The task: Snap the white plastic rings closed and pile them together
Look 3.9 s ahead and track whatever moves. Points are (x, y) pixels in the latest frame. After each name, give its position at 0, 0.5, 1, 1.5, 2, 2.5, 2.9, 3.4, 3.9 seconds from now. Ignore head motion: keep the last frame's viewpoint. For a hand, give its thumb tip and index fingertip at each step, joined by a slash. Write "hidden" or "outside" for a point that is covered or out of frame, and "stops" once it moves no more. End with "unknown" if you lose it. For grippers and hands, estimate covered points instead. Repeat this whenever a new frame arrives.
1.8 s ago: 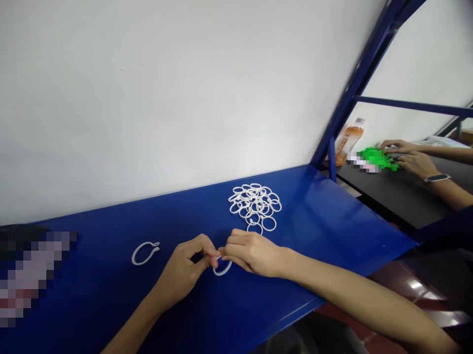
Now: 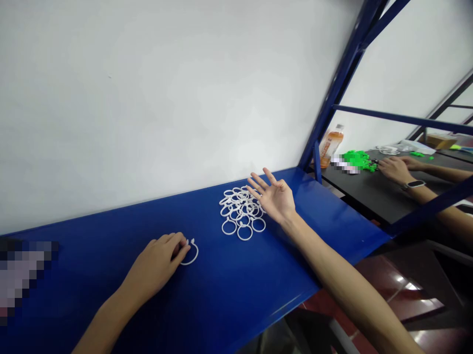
white plastic ring: (188, 254) (194, 253) (195, 248) (206, 249) (211, 253) (214, 252) (216, 261) (220, 250) hidden
left hand: (188, 245)/(184, 252) (192, 245)/(189, 251) (190, 241)/(185, 246) (203, 244)/(201, 251) (206, 245)/(205, 250) (210, 252)/(200, 253) (211, 251)/(205, 259) (209, 248)/(205, 246) (196, 243)/(195, 236)
right hand: (265, 183)/(260, 166) (277, 179)/(268, 173) (259, 184)/(255, 190) (214, 249)/(217, 246) (212, 249)/(215, 246) (219, 244)/(213, 243) (215, 255)/(211, 258) (219, 244)/(214, 245) (242, 205)/(236, 198)

